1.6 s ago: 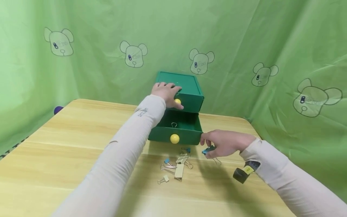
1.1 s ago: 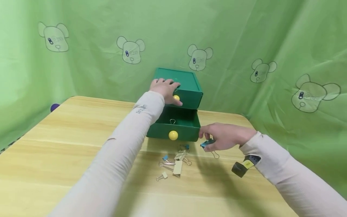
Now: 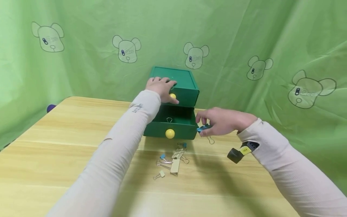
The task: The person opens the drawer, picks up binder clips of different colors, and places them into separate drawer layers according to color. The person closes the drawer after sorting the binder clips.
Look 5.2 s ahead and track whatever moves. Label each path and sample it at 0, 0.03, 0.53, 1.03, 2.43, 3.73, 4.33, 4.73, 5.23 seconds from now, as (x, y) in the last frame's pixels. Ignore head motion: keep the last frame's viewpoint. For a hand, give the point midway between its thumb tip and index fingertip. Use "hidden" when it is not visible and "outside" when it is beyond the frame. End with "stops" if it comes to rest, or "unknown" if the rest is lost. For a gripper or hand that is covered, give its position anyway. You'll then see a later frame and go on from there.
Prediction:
large blue binder clip: (204, 128) (204, 128) (204, 124) (199, 120) (188, 114) (181, 120) stops
right hand: (206, 129) (206, 129) (206, 125) (202, 120) (193, 113) (206, 117) (206, 132) (202, 138) (193, 141)

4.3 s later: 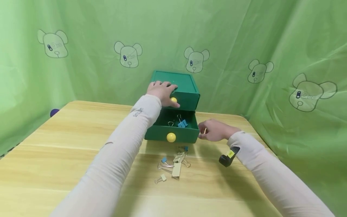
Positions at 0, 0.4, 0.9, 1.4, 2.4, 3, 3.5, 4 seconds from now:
small blue binder clip: (186, 149) (186, 149) (186, 149) (186, 149) (189, 147) (191, 144) (196, 143) (198, 140)
right hand: (207, 135) (203, 142) (194, 144) (193, 146) (194, 145) (200, 143) (205, 143) (207, 140)

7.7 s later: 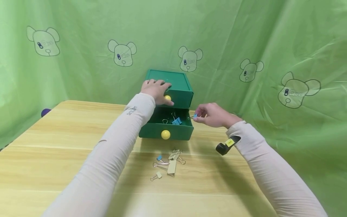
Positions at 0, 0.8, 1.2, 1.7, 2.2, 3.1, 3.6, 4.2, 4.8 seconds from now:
small blue binder clip: (195, 116) (187, 115) hidden hidden hidden hidden hidden hidden hidden
right hand: (203, 119) (194, 117) (192, 107) (185, 87) stops

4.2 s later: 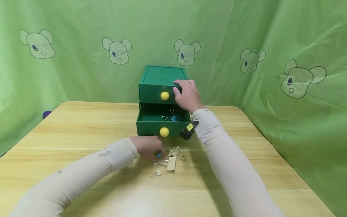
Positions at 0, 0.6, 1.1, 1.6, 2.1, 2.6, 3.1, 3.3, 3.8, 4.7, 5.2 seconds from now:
small blue binder clip: (159, 155) (158, 156) (157, 156) (157, 152) (157, 151) (157, 150) (158, 149) (158, 148) (157, 145) (158, 137) (158, 129)
left hand: (168, 159) (166, 159) (166, 159) (167, 155) (163, 154) (165, 153) (167, 153) (168, 152) (165, 150) (166, 140) (166, 131)

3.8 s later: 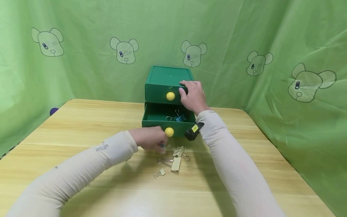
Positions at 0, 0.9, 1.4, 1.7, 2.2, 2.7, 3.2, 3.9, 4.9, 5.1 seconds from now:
small blue binder clip: (162, 145) (164, 137) (163, 129) (162, 125) (161, 121) (160, 117) (158, 113) hidden hidden hidden
left hand: (170, 150) (171, 140) (171, 131) (171, 128) (171, 125) (169, 120) (168, 117) (168, 113) (155, 101) (155, 108)

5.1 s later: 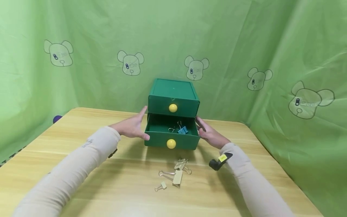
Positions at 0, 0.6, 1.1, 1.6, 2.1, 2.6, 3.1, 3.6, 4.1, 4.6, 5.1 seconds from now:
green drawer with yellow knob: (172, 135) (170, 130) (171, 125) stops
green drawer with yellow knob: hidden (168, 138) (168, 138) (168, 138) (168, 138) (168, 136) (167, 137) (167, 140) (167, 144) stops
left hand: (158, 119) (161, 118) (159, 115) (160, 108) (178, 95) (179, 100) stops
right hand: (205, 121) (203, 120) (203, 119) (203, 120) (178, 134) (174, 139) (173, 139) (173, 145) (174, 150) (175, 153) (175, 154)

